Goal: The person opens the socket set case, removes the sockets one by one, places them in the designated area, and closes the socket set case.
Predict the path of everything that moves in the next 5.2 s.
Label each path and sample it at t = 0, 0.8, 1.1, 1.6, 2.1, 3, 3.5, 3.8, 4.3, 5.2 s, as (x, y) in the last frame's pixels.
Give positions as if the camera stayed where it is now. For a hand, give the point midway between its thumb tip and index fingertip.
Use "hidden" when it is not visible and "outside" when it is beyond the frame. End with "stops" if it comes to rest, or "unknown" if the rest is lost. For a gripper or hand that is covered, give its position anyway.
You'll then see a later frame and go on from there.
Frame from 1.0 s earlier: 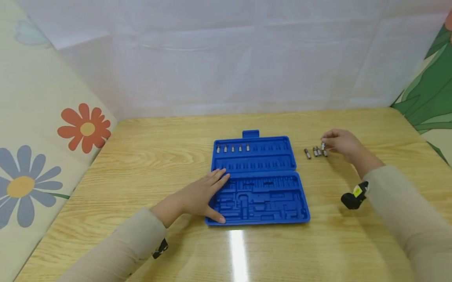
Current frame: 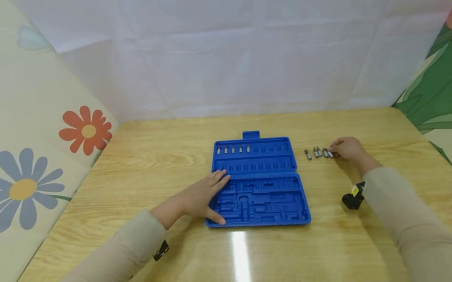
small silver bit socket: (248, 149) (248, 149) (248, 149) (248, 149) (248, 149) (248, 149) (247, 149) (247, 148) (263, 145) (330, 147)
right hand: (313, 149) (306, 143) (289, 143) (257, 145) (238, 145) (233, 146) (232, 143) (233, 141) (248, 139) (313, 141)

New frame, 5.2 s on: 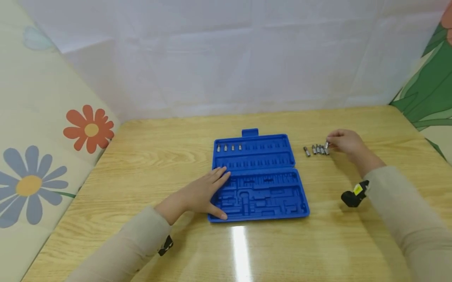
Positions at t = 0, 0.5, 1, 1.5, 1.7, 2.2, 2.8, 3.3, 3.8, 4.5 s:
right hand: (310, 138) (314, 145) (314, 146) (315, 139) (305, 136) (259, 139) (227, 140) (223, 146) (225, 143) unknown

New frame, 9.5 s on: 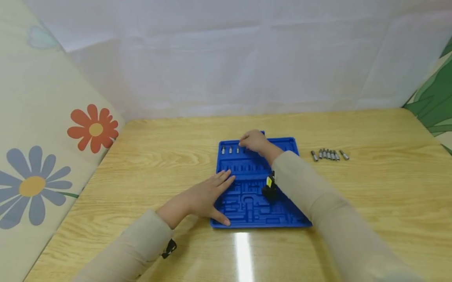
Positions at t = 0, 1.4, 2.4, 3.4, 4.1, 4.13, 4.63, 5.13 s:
small silver bit socket: (238, 150) (237, 149) (282, 138) (352, 145) (347, 154) (347, 154) (344, 153) (343, 153)
right hand: (224, 144) (223, 141) (265, 131) (332, 139) (327, 147) stops

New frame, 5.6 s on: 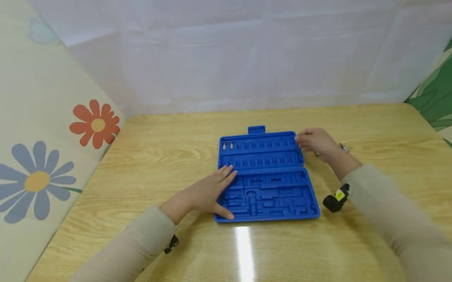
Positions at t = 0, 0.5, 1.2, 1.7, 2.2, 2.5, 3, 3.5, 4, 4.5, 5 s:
small silver bit socket: (232, 146) (232, 146) (230, 147) (231, 146) (230, 146) (230, 146) (235, 140) (264, 135) (321, 140) (351, 145) (351, 148)
right hand: (280, 137) (237, 140) (217, 147) (217, 143) (216, 140) (214, 140) (218, 133) (247, 129) (301, 132) (330, 138) (331, 140)

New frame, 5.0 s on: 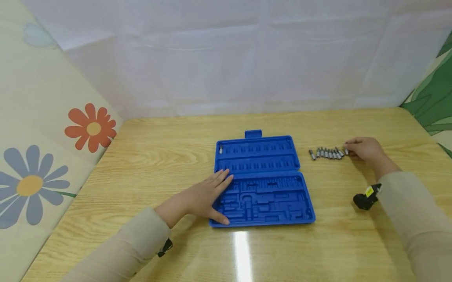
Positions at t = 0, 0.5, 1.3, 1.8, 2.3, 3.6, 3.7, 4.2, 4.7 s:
right hand: (327, 144) (327, 146) (313, 141) (274, 145) (235, 146) (206, 148) (206, 147) (206, 145) (205, 143)

